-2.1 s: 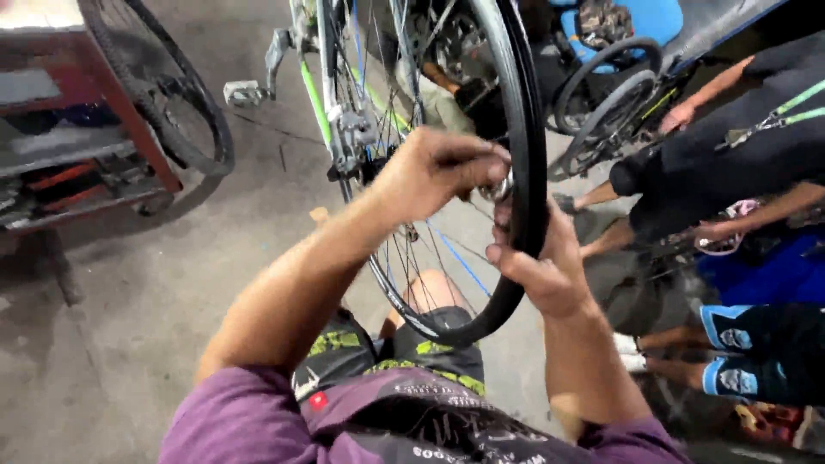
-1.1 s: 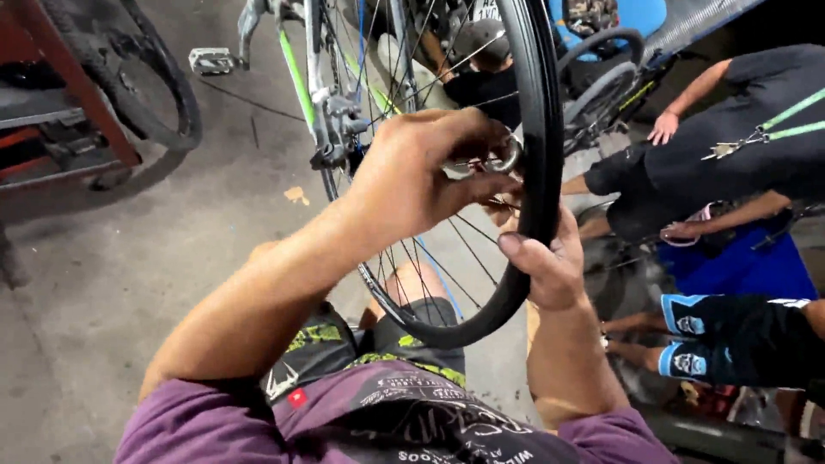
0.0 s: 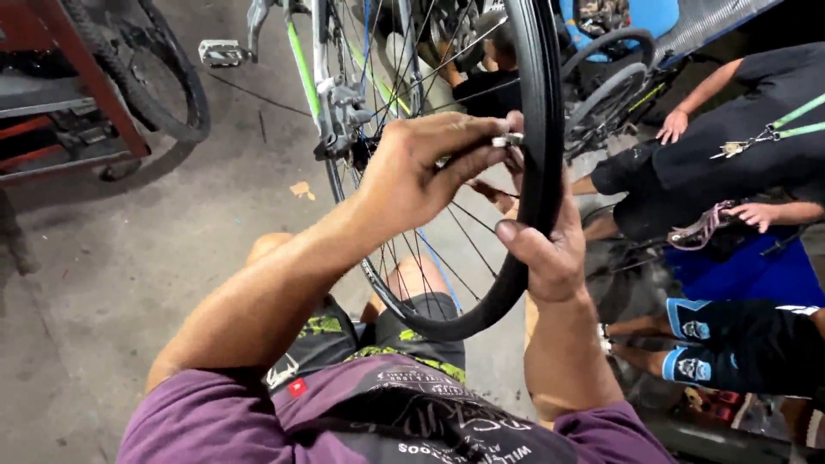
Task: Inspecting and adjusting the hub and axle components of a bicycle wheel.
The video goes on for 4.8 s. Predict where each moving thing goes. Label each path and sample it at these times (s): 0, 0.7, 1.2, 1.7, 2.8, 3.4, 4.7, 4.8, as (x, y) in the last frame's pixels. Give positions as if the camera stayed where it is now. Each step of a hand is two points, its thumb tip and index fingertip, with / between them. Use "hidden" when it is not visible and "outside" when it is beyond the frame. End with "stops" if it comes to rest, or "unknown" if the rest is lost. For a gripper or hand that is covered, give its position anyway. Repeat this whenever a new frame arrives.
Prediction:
round silver spoke wrench: (507, 139) (507, 159) (479, 184) (508, 127) (473, 150) (489, 200) (502, 139) (498, 148)
bicycle wheel with black tire and blue spokes: (441, 148) (444, 147) (446, 144) (446, 142) (490, 108) (460, 137) (464, 106) (475, 81)
left hand: (500, 154)/(509, 126) (501, 145)/(507, 125) (494, 206)/(491, 168) (512, 152)/(513, 107) (473, 158)/(467, 137) (497, 222)/(505, 182) (504, 166)/(514, 122) (497, 178)/(503, 145)
right hand: (504, 226)/(527, 135) (498, 234)/(511, 184) (498, 204)/(508, 129) (496, 222)/(507, 150) (477, 240)/(515, 140) (481, 232)/(530, 139) (480, 246)/(518, 156) (489, 242)/(524, 154)

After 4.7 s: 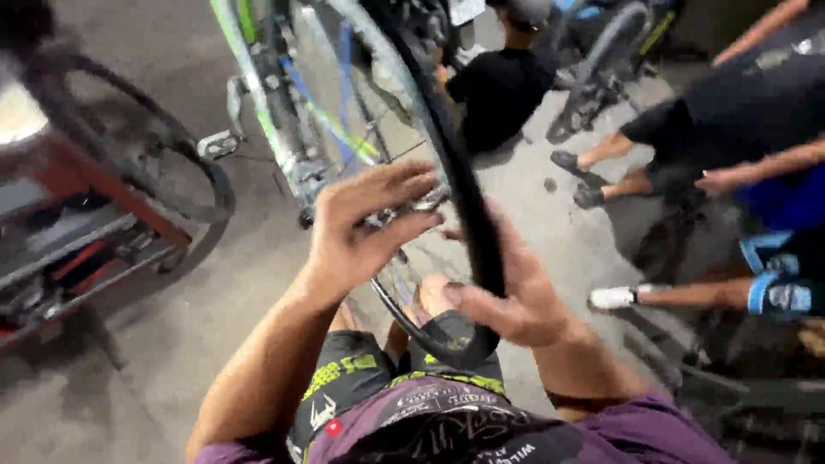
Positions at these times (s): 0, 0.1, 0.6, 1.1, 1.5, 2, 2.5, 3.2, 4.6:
round silver spoke wrench: (432, 197) (435, 203) (433, 214) (431, 227) (426, 202) (434, 209) (444, 279) (424, 201) (435, 202)
bicycle wheel with black tire and blue spokes: (393, 174) (393, 152) (410, 132) (408, 191) (373, 197) (369, 201) (378, 214) (387, 198) (383, 201)
left hand: (443, 219)/(436, 180) (443, 229)/(436, 201) (439, 233)/(414, 201) (456, 233)/(446, 197) (437, 210)/(432, 187) (430, 208)/(450, 184) (462, 304)/(465, 259) (445, 222)/(425, 183) (435, 217)/(441, 183)
right hand: (445, 296)/(458, 202) (449, 293)/(461, 202) (461, 290)/(453, 210) (448, 287)/(460, 194) (441, 273)/(456, 178) (452, 268)/(480, 186) (441, 256)/(451, 165) (449, 265)/(452, 210) (450, 271)/(456, 184)

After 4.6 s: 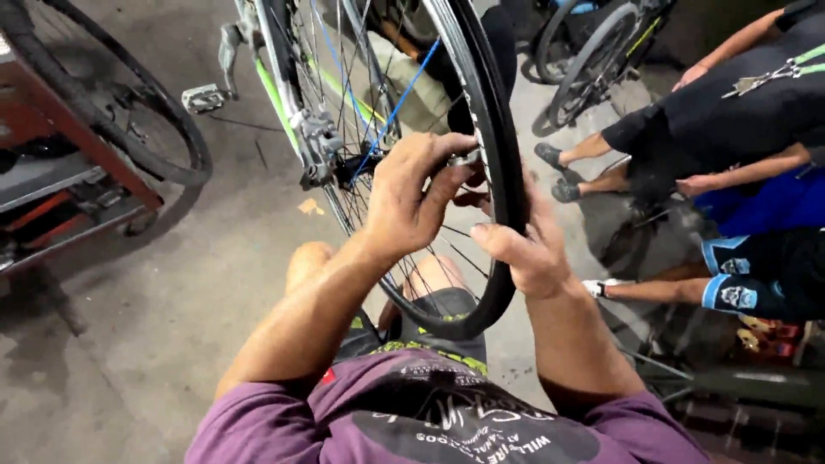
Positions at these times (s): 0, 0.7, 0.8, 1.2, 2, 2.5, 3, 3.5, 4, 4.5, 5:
round silver spoke wrench: (467, 159) (452, 206) (443, 177) (453, 137) (471, 155) (472, 177) (434, 136) (456, 134) (460, 141) (451, 186) (451, 124)
bicycle wheel with black tire and blue spokes: (410, 155) (400, 155) (403, 151) (402, 155) (409, 160) (410, 160) (391, 155) (402, 159) (411, 161) (400, 163) (408, 156)
left hand: (465, 173)/(474, 139) (468, 223)/(460, 185) (462, 201)/(444, 150) (472, 162)/(457, 123) (471, 173)/(480, 139) (468, 168)/(484, 159) (461, 161)/(434, 120) (465, 151)/(466, 121) (454, 134)/(456, 100) (472, 207)/(459, 166) (469, 157)/(455, 108)
right hand: (473, 231)/(486, 143) (468, 203)/(470, 124) (481, 214)/(483, 152) (468, 225)/(474, 156) (472, 246)/(486, 133) (476, 249)/(493, 194) (466, 193)/(462, 146) (476, 199)/(481, 105) (480, 202)/(506, 121) (488, 188)/(496, 99) (481, 210)/(482, 152)

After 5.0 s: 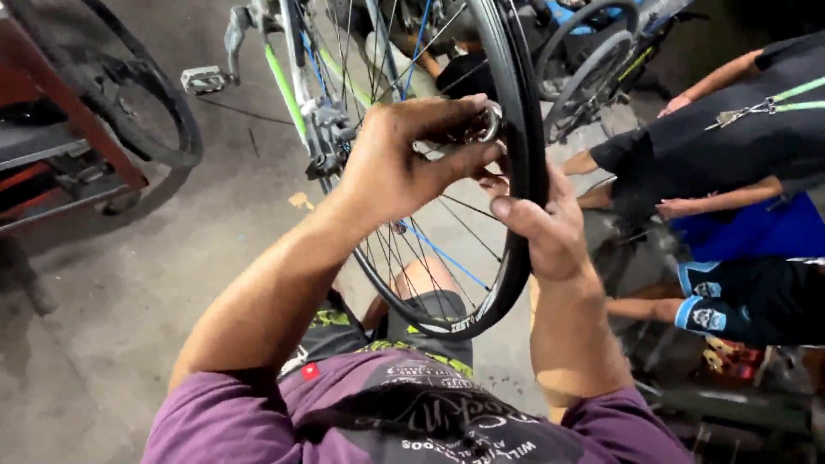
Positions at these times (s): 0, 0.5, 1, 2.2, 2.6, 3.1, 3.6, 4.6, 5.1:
round silver spoke wrench: (485, 124) (469, 143) (462, 151) (488, 123) (482, 140) (480, 148) (483, 166) (493, 135) (483, 140)
bicycle wheel with black tire and blue spokes: (428, 155) (450, 112) (457, 115) (437, 147) (466, 142) (472, 133) (435, 132) (436, 142) (437, 129)
left hand: (499, 158)/(490, 109) (472, 156)/(471, 120) (460, 157)/(468, 136) (498, 149)/(503, 106) (501, 162)/(505, 136) (488, 157)/(494, 132) (500, 204)/(495, 143) (498, 149)/(499, 132) (481, 140)/(482, 110)
right hand: (497, 213)/(501, 156) (477, 221)/(511, 129) (485, 222)/(508, 138) (473, 215)/(485, 134) (489, 221)/(520, 115) (486, 226)/(511, 130) (474, 244)/(481, 185) (486, 207)/(507, 117) (492, 202)/(527, 123)

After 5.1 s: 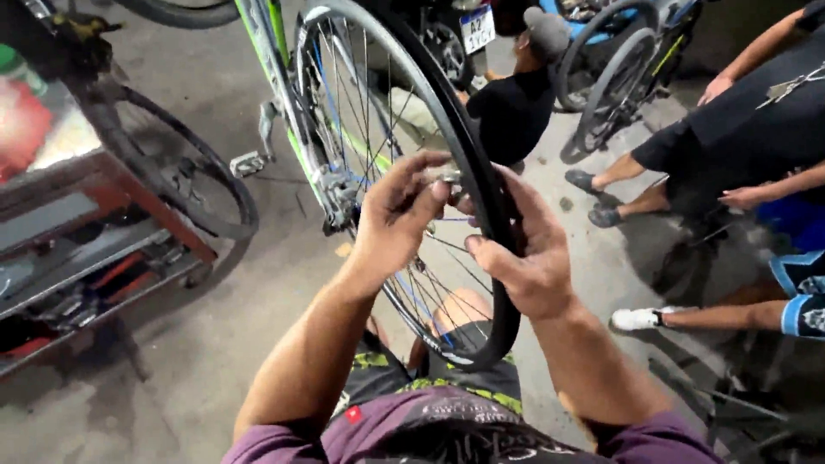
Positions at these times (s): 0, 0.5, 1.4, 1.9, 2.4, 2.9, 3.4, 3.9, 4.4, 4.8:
round silver spoke wrench: (450, 182) (455, 228) (444, 185) (441, 183) (443, 177) (435, 199) (435, 217) (434, 209) (432, 201) (435, 174)
bicycle wheel with black tire and blue spokes: (406, 180) (407, 189) (427, 180) (431, 175) (417, 179) (430, 180) (431, 172) (443, 173) (419, 185) (414, 199)
left hand: (445, 184)/(447, 156) (474, 249)/(468, 205) (448, 210)/(444, 183) (443, 195)/(443, 165) (455, 188)/(450, 163) (443, 207)/(436, 182) (447, 221)/(444, 191) (422, 204)/(416, 206) (449, 224)/(427, 176) (462, 194)/(432, 146)
right hand: (468, 236)/(488, 160) (479, 241)/(485, 146) (471, 262)/(473, 164) (456, 245)/(470, 156) (453, 236)/(468, 149) (459, 271)/(469, 175) (461, 270)/(482, 177) (463, 274)/(479, 193) (463, 290)/(448, 205) (466, 289)/(464, 242)

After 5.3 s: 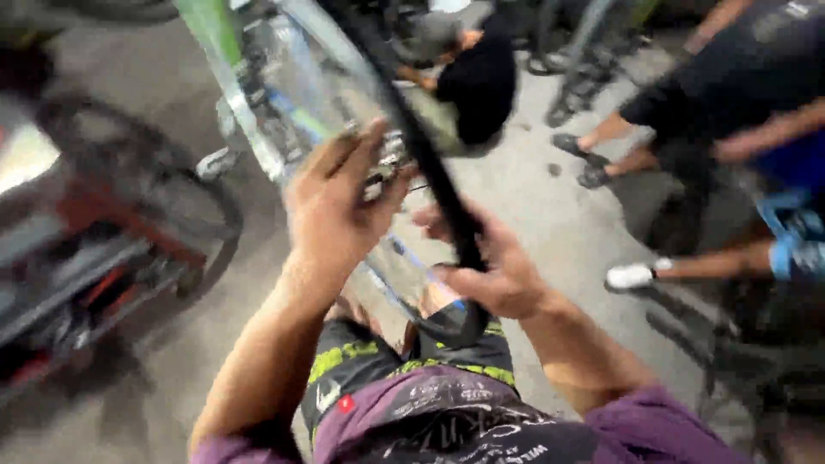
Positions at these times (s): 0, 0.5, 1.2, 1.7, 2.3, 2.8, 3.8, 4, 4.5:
round silver spoke wrench: (393, 148) (386, 191) (397, 195) (414, 242) (383, 174) (385, 189) (394, 186) (402, 192) (389, 219)
bicycle wheel with black tire and blue spokes: (374, 161) (386, 153) (369, 167) (380, 170) (355, 185) (361, 153) (359, 167) (366, 182) (360, 181)
left hand: (410, 167)/(386, 123) (395, 202)/(383, 181) (385, 170)/(398, 171) (442, 266)/(429, 221) (408, 195)/(383, 146) (408, 196)/(390, 167) (389, 183)/(374, 167) (411, 203)/(400, 175) (409, 232)/(390, 197)
right hand: (436, 272)/(426, 217) (421, 245)/(438, 161) (441, 231)/(457, 170) (445, 199)/(421, 135) (425, 249)/(416, 183) (408, 269)/(412, 156) (424, 278)/(414, 192) (426, 289)/(418, 221) (411, 249)/(402, 167)

